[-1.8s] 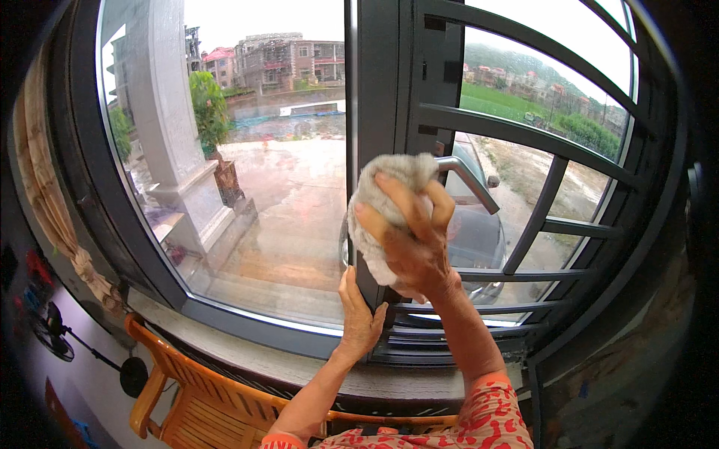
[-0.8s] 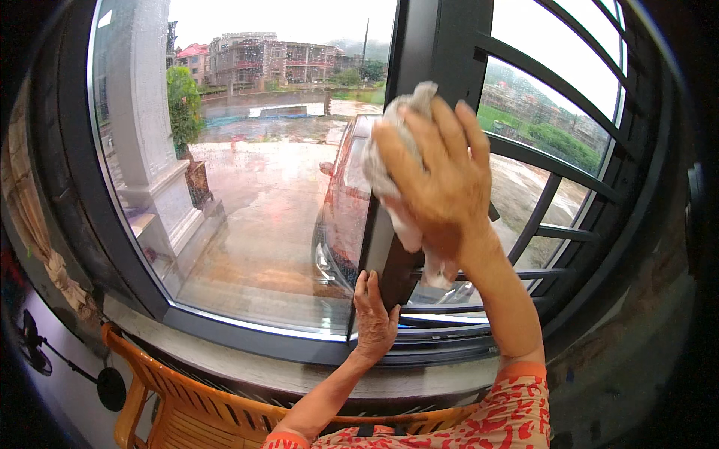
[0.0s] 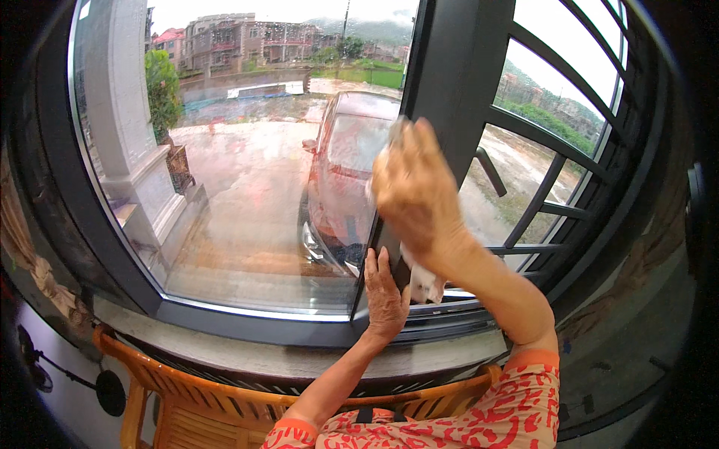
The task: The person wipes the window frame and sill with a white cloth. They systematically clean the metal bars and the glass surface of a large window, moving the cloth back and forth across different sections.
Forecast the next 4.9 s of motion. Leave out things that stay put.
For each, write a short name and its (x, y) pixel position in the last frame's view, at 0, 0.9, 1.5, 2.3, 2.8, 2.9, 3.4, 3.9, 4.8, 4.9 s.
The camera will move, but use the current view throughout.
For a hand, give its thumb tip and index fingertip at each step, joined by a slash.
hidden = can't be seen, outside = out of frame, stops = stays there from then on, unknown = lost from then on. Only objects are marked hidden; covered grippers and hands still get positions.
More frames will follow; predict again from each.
white cleaning cloth: (393, 185) (417, 192) (465, 143) (499, 150) (507, 135) (488, 134) (535, 179) (541, 187) (567, 196) (569, 198)
left hand: (410, 284)/(385, 251) (405, 285)/(377, 251) (399, 287)/(372, 252) (393, 287)/(365, 254) (386, 287)/(353, 255) (385, 287)/(350, 256) (379, 285)/(342, 257) (374, 282)/(341, 261) (434, 264)/(445, 240) (433, 264)/(445, 240)
right hand: (398, 180)/(398, 156) (411, 215)/(416, 188) (454, 150)/(489, 104) (489, 164)/(507, 121) (497, 146)/(516, 113) (474, 138)/(498, 105) (536, 153)/(546, 126) (545, 157)/(551, 130) (571, 172)/(581, 148) (574, 173)/(584, 150)

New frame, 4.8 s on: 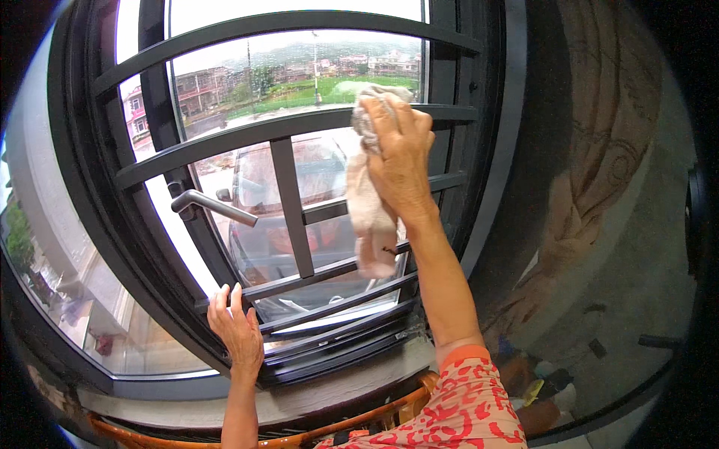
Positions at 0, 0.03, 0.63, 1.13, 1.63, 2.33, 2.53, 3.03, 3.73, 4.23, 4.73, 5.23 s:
white cleaning cloth: (371, 180) (378, 179) (423, 164) (434, 163) (439, 206) (429, 215) (434, 218) (408, 232) (389, 237) (392, 237) (384, 236) (429, 226)
left hand: (248, 312)/(237, 289) (249, 311)/(239, 288) (250, 302)/(232, 290) (254, 302)/(232, 290) (252, 301)/(233, 289) (255, 300)/(235, 288) stops
right hand: (370, 141)/(362, 101) (380, 139)/(373, 100) (425, 142)/(429, 103) (442, 133)/(449, 102) (451, 175)/(458, 146) (440, 182)/(453, 171) (441, 190)/(461, 165) (409, 214)/(409, 177) (391, 220)/(400, 178) (399, 211)/(397, 180) (391, 213)/(399, 176) (436, 203)/(456, 169)

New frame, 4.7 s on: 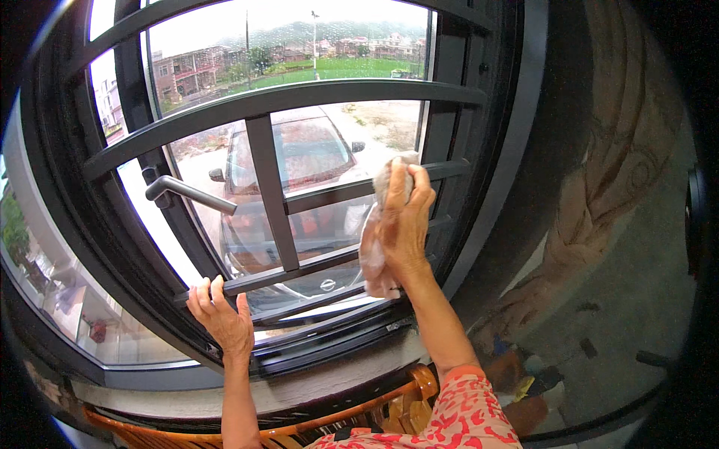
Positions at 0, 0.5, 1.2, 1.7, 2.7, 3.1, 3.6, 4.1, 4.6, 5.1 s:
white cleaning cloth: (379, 227) (428, 216) (395, 223) (317, 229) (328, 249) (331, 237) (325, 230) (378, 219) (359, 232) (430, 220)
left hand: (240, 294)/(217, 278) (243, 293)/(218, 277) (243, 296)/(214, 281) (249, 294)/(217, 281) (247, 291)/(218, 279) (262, 291)/(234, 274) (306, 262)/(284, 266) (305, 260)/(281, 268) (303, 261)/(279, 269) (299, 263)/(277, 269)
right hand: (388, 201)/(399, 161) (436, 191)/(461, 156) (405, 200)/(419, 159) (321, 219)/(320, 179) (329, 214)/(308, 180) (338, 211)/(329, 176) (330, 224)/(316, 183) (387, 205)/(386, 166) (365, 211)/(362, 171) (445, 195)/(457, 159)

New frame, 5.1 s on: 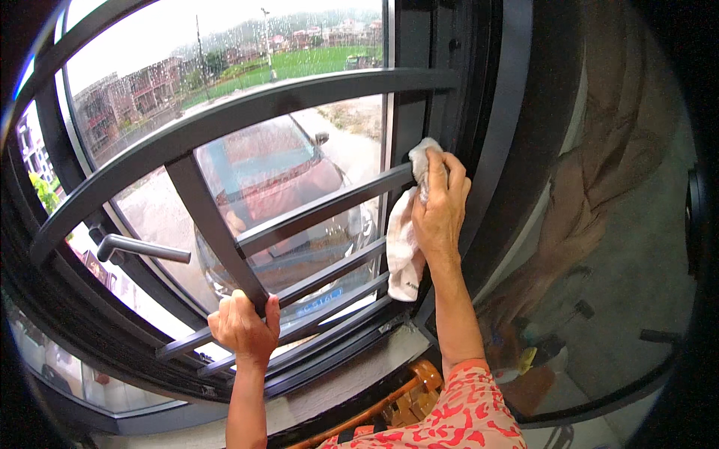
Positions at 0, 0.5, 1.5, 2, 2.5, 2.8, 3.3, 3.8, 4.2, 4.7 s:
white cleaning cloth: (408, 222) (403, 259) (368, 276) (292, 315) (361, 288) (312, 315) (325, 305) (358, 276) (386, 277) (354, 295)
left hand: (274, 294)/(252, 303) (272, 293)/(250, 303) (277, 293)/(255, 303) (274, 293)/(257, 298) (270, 295)/(254, 301) (264, 299)/(258, 292) stops
right hand: (420, 192)/(430, 151) (413, 233)/(419, 206) (372, 267)/(377, 231) (292, 315)/(277, 294) (366, 270)/(357, 250) (315, 294)/(303, 277) (326, 290)/(313, 268) (359, 273)/(364, 243) (385, 255)/(394, 223) (361, 269)/(369, 234)

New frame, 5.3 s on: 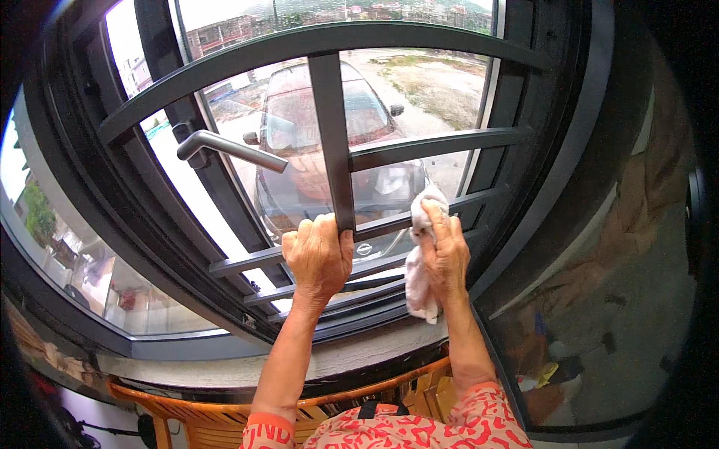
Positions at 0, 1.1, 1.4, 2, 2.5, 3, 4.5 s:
white cleaning cloth: (421, 253) (355, 241) (353, 240) (338, 220) (335, 196) (330, 158) (343, 220)
left hand: (347, 228)/(338, 229) (340, 242)/(335, 225) (344, 242)/(337, 230) (328, 251)/(320, 231) (329, 255)/(323, 233) (332, 253)/(325, 234) (327, 254)/(320, 230)
right hand: (424, 234)/(427, 206) (345, 201)/(355, 177) (342, 217)/(362, 190) (333, 200)/(337, 179) (332, 180)/(337, 153) (327, 104)/(355, 59) (336, 224)/(363, 185)

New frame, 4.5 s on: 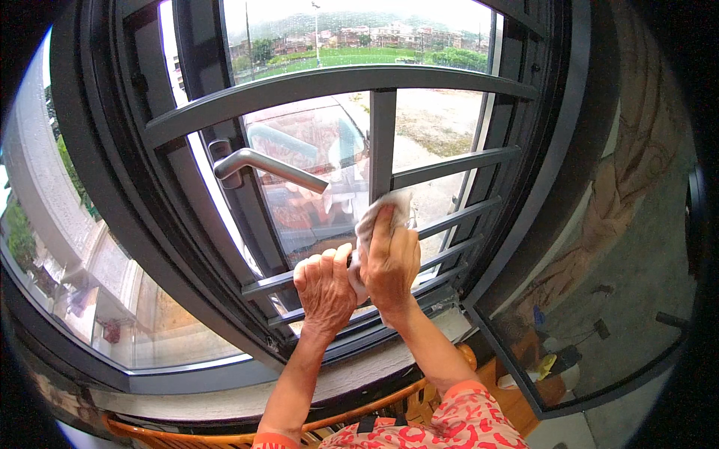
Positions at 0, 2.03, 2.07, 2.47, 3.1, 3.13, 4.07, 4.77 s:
white cleaning cloth: (371, 236) (294, 237) (295, 236) (275, 226) (311, 239) (308, 239) (229, 265) (250, 271)
left hand: (352, 270)/(346, 247) (246, 302)/(216, 299) (246, 302)/(216, 299) (246, 302)/(215, 298) (252, 301)/(218, 299) (251, 301)/(218, 298) (264, 300)/(221, 300) (262, 305)/(219, 305)
right hand: (361, 241)/(391, 203) (293, 186)/(289, 152) (295, 187)/(292, 153) (272, 176)/(267, 151) (317, 192)/(317, 169) (315, 189)/(314, 168) (220, 224)/(227, 185) (243, 238)/(244, 209)

